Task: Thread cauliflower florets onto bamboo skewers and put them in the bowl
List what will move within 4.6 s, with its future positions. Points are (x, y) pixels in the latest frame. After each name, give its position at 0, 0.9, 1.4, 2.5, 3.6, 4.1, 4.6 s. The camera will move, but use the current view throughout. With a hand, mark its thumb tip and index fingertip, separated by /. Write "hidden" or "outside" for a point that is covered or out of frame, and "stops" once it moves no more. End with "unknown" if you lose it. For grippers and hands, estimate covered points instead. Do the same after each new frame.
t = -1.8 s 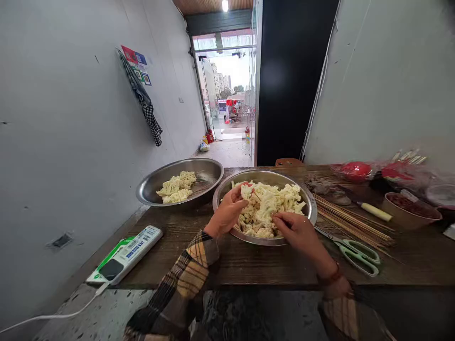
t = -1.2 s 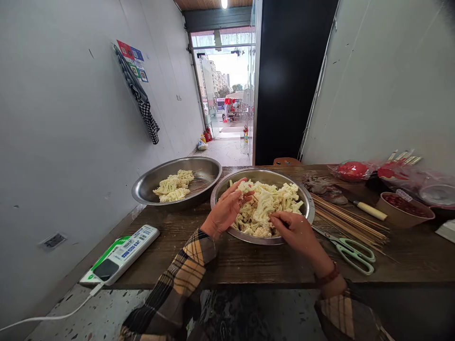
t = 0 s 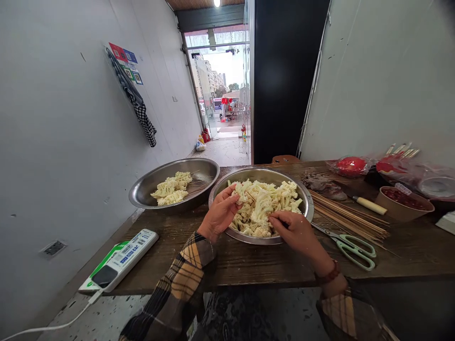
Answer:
left hand: (241, 196)/(241, 186) (242, 196)/(243, 188) (244, 199)/(245, 193) (244, 192)/(247, 194) (255, 202)/(254, 204) (252, 197)/(255, 198) (252, 198)/(247, 205)

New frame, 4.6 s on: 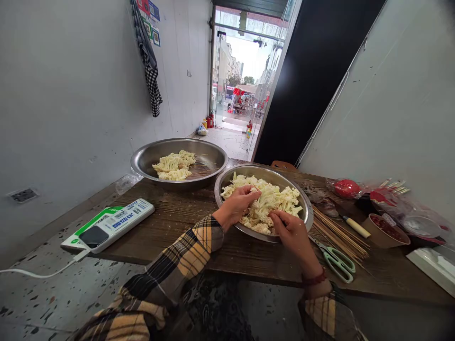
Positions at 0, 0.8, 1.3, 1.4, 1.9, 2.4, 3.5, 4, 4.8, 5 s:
bamboo skewer with cauliflower: (265, 200) (285, 196) (289, 196) (289, 197) (288, 197) (273, 199) (265, 203) stops
small cauliflower floret: hidden hidden hidden hidden (251, 196) (254, 188) (253, 187) (253, 185) (258, 189) (260, 191)
left hand: (267, 193)/(258, 199) (261, 185)/(260, 189) (248, 200)/(249, 202) (249, 203)/(250, 204) (249, 200)/(249, 200) (256, 186)/(250, 188) (253, 187)/(247, 185) (254, 187)/(248, 186) (259, 191)/(254, 190) (263, 196)/(260, 194)
right hand: (273, 216)/(269, 223) (291, 210)/(284, 218) (294, 213)/(286, 215) (294, 213)/(285, 214) (293, 213)/(284, 214) (281, 214)/(277, 223) (274, 217)/(273, 229) stops

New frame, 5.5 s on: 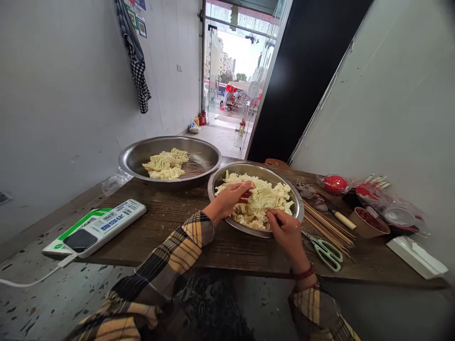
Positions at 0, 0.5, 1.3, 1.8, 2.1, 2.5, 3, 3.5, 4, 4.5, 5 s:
bamboo skewer with cauliflower: (260, 199) (252, 195) (254, 198) (255, 197) (256, 194) (249, 190) (251, 190) (247, 192) (247, 193) (248, 191) (251, 192)
left hand: (251, 182)/(253, 191) (248, 183)/(248, 186) (252, 184)/(254, 192) (253, 190)/(252, 196) (256, 190)/(255, 187) (256, 196)/(253, 185) (251, 184)/(251, 181) (251, 190)/(249, 182) stops
right hand: (268, 214)/(265, 219) (262, 211)/(257, 211) (261, 210)/(258, 217) (260, 209)/(259, 218) (260, 205)/(258, 213) (252, 202)/(249, 208) (256, 199)/(251, 202) (251, 204)/(247, 209) (251, 204)/(244, 208) (249, 201)/(245, 206) (252, 201)/(255, 214)

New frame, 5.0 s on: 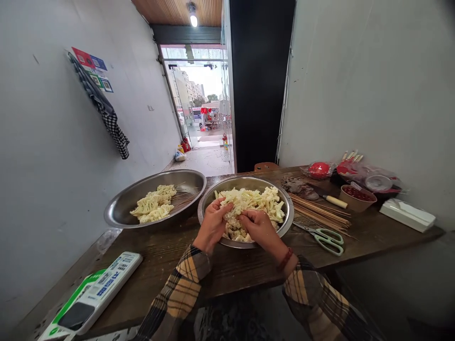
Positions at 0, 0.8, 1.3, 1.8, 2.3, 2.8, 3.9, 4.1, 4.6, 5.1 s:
bamboo skewer with cauliflower: (237, 208) (236, 209) (233, 209) (234, 211) (237, 208) (263, 196) stops
left hand: (235, 205)/(230, 198) (232, 203)/(228, 198) (227, 200)/(228, 201) (228, 202)/(230, 205) (226, 199)/(232, 199) (228, 199)/(230, 198) (232, 219)/(232, 221) (234, 211)/(232, 215) (234, 222)/(237, 220) unknown
right hand: (240, 217)/(246, 229) (240, 218)/(245, 231) (238, 218)/(240, 225) (237, 219)/(243, 228) (242, 216)/(244, 223) (267, 207)/(266, 212) (272, 208)/(273, 219) (272, 208)/(273, 218) (271, 209)/(269, 215) (270, 208)/(270, 216)

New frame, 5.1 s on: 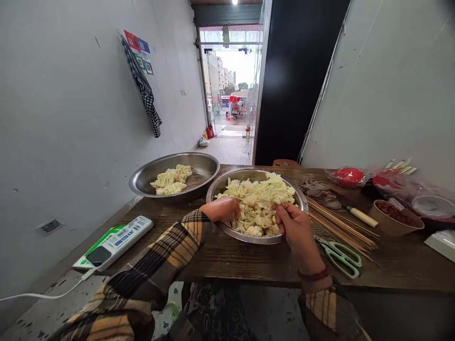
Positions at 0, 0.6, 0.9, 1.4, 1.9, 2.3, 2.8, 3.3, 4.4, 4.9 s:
bamboo skewer with cauliflower: (276, 192) (273, 192) (261, 196) (259, 198) (251, 202) (249, 202) (249, 202) (249, 202) (271, 193) (273, 192)
right hand: (277, 205)/(275, 214) (275, 206)/(273, 212) (269, 211)/(270, 222) (266, 212)/(267, 220) (259, 217)/(262, 229) (258, 216)/(261, 226) (258, 216)/(261, 226) (258, 215)/(261, 226) (272, 207)/(270, 214) (276, 208)/(273, 215)

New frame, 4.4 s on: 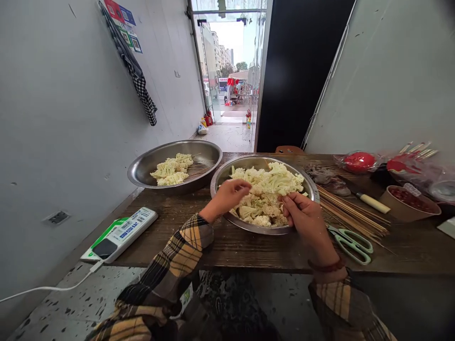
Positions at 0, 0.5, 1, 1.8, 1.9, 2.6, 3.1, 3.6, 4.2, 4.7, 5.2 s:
bamboo skewer with cauliflower: (280, 181) (283, 180) (282, 180) (281, 181) (281, 180) (298, 174) (291, 176) (291, 176) (292, 176) (288, 177) (270, 182)
thin cauliflower floret: hidden hidden (232, 175) (247, 183) (247, 184) (269, 189) (274, 194) (246, 181) (271, 196) (261, 182) (246, 174)
left hand: (249, 191)/(251, 191) (231, 189)/(231, 191) (235, 181)/(233, 182) (252, 180)/(245, 178) (253, 179)/(245, 177) (271, 189)/(261, 184) (278, 193)/(267, 188) (250, 182)/(244, 179) (279, 202)/(277, 198) (264, 184)/(263, 187) (247, 176)/(247, 178)
right hand: (283, 196)/(280, 203) (287, 196)/(283, 205) (287, 197)/(282, 204) (286, 198)/(282, 207) (285, 197)/(282, 207) (286, 192)/(286, 189) (279, 199)/(281, 191) (279, 201)/(279, 194) (280, 199)/(282, 192) (283, 197)/(280, 193) (278, 201)/(273, 202)

